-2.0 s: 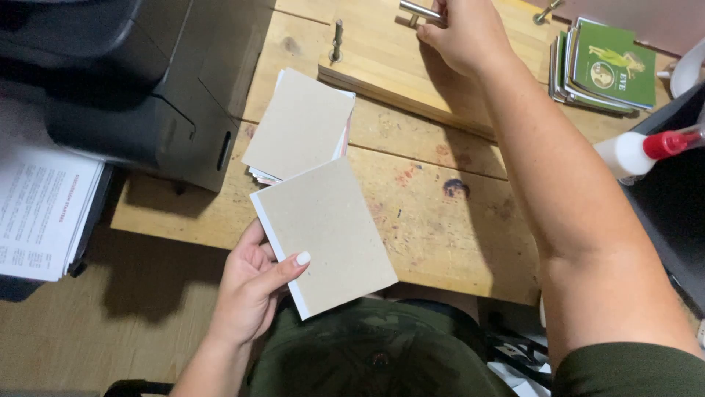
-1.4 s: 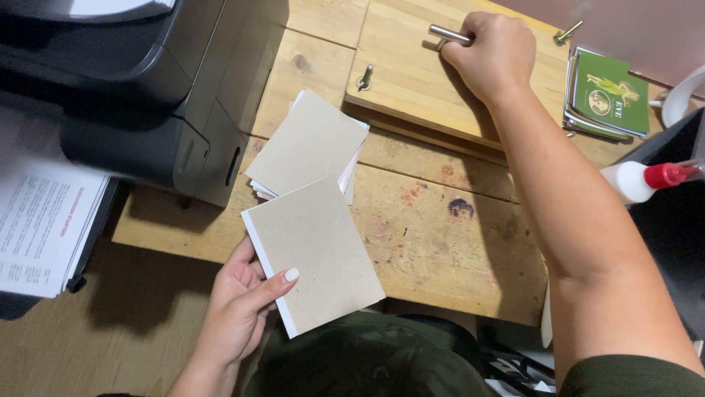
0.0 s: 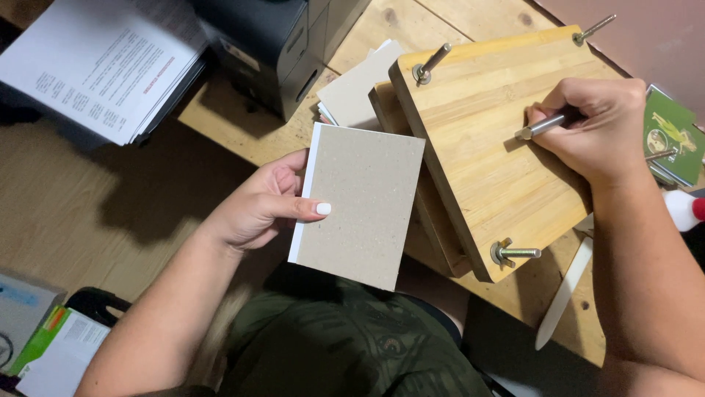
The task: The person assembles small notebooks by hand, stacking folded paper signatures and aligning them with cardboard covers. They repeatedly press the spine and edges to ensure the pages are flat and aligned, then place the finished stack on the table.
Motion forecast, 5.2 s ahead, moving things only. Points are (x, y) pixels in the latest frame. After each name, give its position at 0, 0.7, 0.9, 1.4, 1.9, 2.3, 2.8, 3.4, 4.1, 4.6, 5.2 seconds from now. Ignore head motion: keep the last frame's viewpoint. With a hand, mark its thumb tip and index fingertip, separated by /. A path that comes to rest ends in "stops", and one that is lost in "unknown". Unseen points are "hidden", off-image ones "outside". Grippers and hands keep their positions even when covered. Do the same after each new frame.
wooden book press with metal handle: (507, 149) (494, 167) (488, 171) (482, 167) (481, 168) (476, 154) (476, 154) (492, 130) (517, 109) (515, 116) (518, 116)
white page block with cardboard covers: (357, 206) (344, 227) (339, 225) (332, 226) (342, 212) (376, 187) (369, 185) (344, 207) (448, 221) (445, 217) (410, 210)
left hand: (325, 214)/(344, 163) (309, 231)/(342, 179) (308, 228)/(344, 178) (307, 221)/(344, 186) (326, 207)/(356, 179) (368, 196)/(363, 162) (358, 189)/(356, 155) (320, 229)/(307, 170) (394, 228)/(409, 207) (395, 225)/(407, 197) (392, 227)/(401, 194)
right hand: (530, 105)/(548, 128) (505, 131)/(523, 147) (503, 133)/(519, 151) (493, 138)/(510, 152) (487, 139)/(510, 156) (484, 131)/(499, 141) (481, 133)/(496, 143) (499, 115)/(512, 117) (524, 108)/(538, 109) (538, 127)/(541, 91) (436, 211)/(423, 168)

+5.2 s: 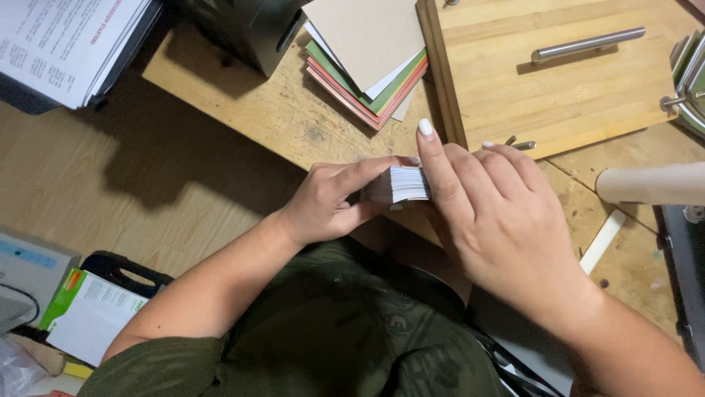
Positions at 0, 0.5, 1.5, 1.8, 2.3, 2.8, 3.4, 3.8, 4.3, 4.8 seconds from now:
white page block with cardboard covers: (410, 184) (409, 191) (411, 192) (417, 195) (427, 199) (439, 199) (450, 198) (457, 199) stops
left hand: (390, 201)/(401, 163) (388, 201)/(400, 168) (391, 201)/(374, 171) (395, 203)/(393, 188) (391, 200)/(403, 177) (393, 202)/(407, 206) (396, 198)/(410, 180) (401, 203)/(412, 186) (407, 201)/(411, 169) (412, 206)/(430, 173)
right hand: (440, 187)/(425, 133) (428, 185)/(412, 141) (427, 192)/(425, 140) (417, 200)/(424, 147) (435, 205)/(436, 157) (434, 203)/(452, 165) (454, 207)/(480, 169) (449, 213)/(524, 165) (441, 210)/(481, 193) (433, 206)/(447, 192)

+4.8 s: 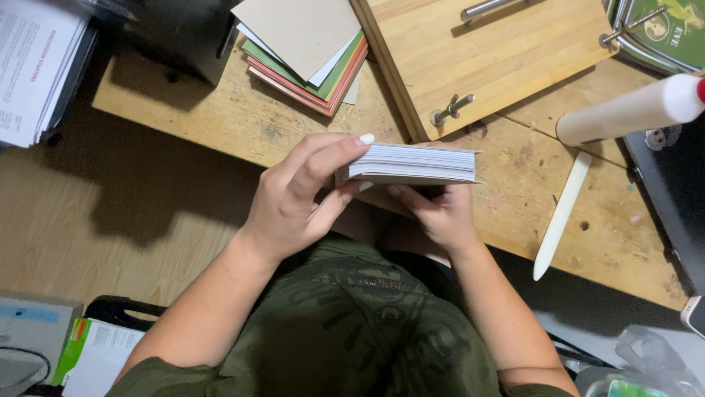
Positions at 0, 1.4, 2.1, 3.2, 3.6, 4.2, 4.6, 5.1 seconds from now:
white page block with cardboard covers: (412, 165) (411, 173) (411, 198) (488, 190) (492, 188) (471, 178) stops
left hand: (364, 181)/(366, 142) (344, 173)/(351, 147) (356, 193)/(366, 180) (433, 168)/(442, 145) (430, 175)/(437, 153) (425, 179)/(443, 138) (424, 175)/(445, 143) (427, 170)/(444, 136)
right hand: (395, 181)/(404, 164) (396, 191)/(417, 158) (431, 218)/(446, 194) (445, 201)/(464, 190) (492, 209)/(581, 173) (478, 195)/(510, 142) (480, 187)/(510, 138) (485, 185)/(509, 137)

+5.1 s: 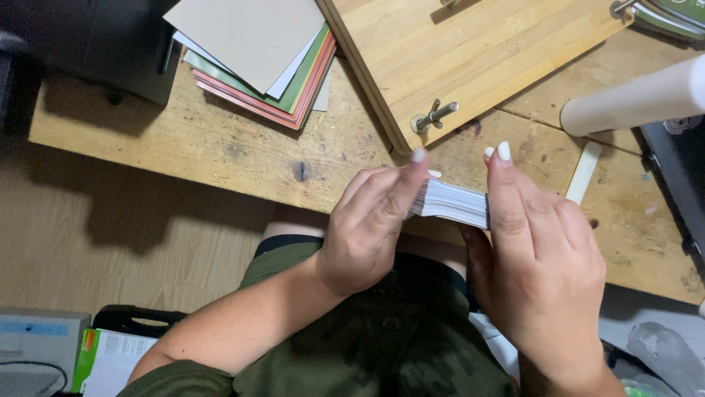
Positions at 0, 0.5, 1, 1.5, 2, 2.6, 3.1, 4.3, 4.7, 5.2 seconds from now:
white page block with cardboard covers: (458, 204) (459, 204) (486, 219) (476, 216) (479, 215) (467, 204) (457, 198) (479, 215) (621, 239) (639, 240)
stack of colored sheets with cardboard top: (253, 53) (253, 53) (253, 53) (253, 53) (253, 53) (253, 53) (253, 53) (253, 53) (268, 34) (280, 59)
left hand: (404, 198)/(418, 165) (401, 197)/(424, 168) (414, 216)/(417, 175) (413, 214)/(423, 178) (409, 218)/(413, 182) (413, 210)/(413, 182) (400, 203)/(400, 169) (446, 242)/(438, 164) (278, 28)/outside (305, 61)/(267, 41)
right hand: (472, 213)/(498, 159) (461, 216)/(498, 159) (492, 237)/(588, 191) (496, 234)/(527, 201) (492, 238)/(584, 230) (491, 241)/(526, 245) (498, 240)/(520, 246) (473, 237)/(505, 217) (636, 248)/(662, 240) (611, 221)/(704, 216)

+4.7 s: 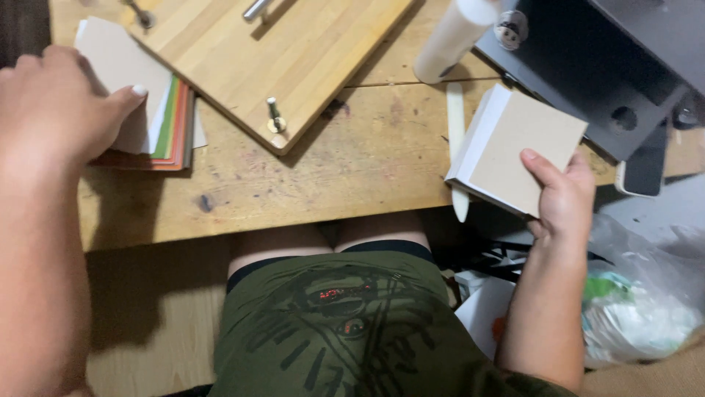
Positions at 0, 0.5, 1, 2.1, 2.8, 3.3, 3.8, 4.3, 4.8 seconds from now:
white page block with cardboard covers: (518, 152) (502, 140) stops
stack of colored sheets with cardboard top: (138, 99) (155, 114) (176, 112) hidden hidden hidden hidden hidden hidden
white page block with cardboard covers: hidden hidden hidden (251, 198) (329, 185) (339, 176) (320, 187) (305, 183) (307, 179)
left hand: (141, 91)/(71, 71) (172, 109)/(139, 105) (188, 106)/(157, 109) (254, 226)/(206, 192) (309, 222)/(272, 153) (312, 211)/(294, 161) (312, 200)/(276, 171) (294, 203)/(287, 170) (317, 198)/(265, 153)
right hand: (526, 154)/(548, 139) (474, 139)/(522, 104) (265, 118)/(264, 120) (348, 136)/(316, 84) (352, 204)/(426, 146) (344, 203)/(363, 141) (349, 193)/(360, 163) (301, 207)/(306, 164) (325, 190)/(298, 150)

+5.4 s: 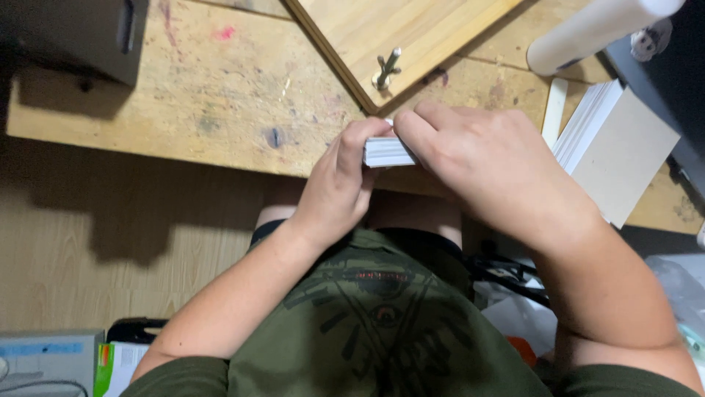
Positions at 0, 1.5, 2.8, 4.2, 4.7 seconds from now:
white page block with cardboard covers: (392, 152) (440, 234) (437, 201) (475, 147) (477, 152)
left hand: (369, 166)/(381, 129) (440, 232)/(434, 172) (440, 235)/(425, 145) (428, 159)/(430, 119) (431, 156)/(431, 105)
right hand: (430, 151)/(430, 141) (457, 215)/(430, 188) (456, 191)/(419, 181) (426, 165)/(453, 154) (435, 166)/(468, 146)

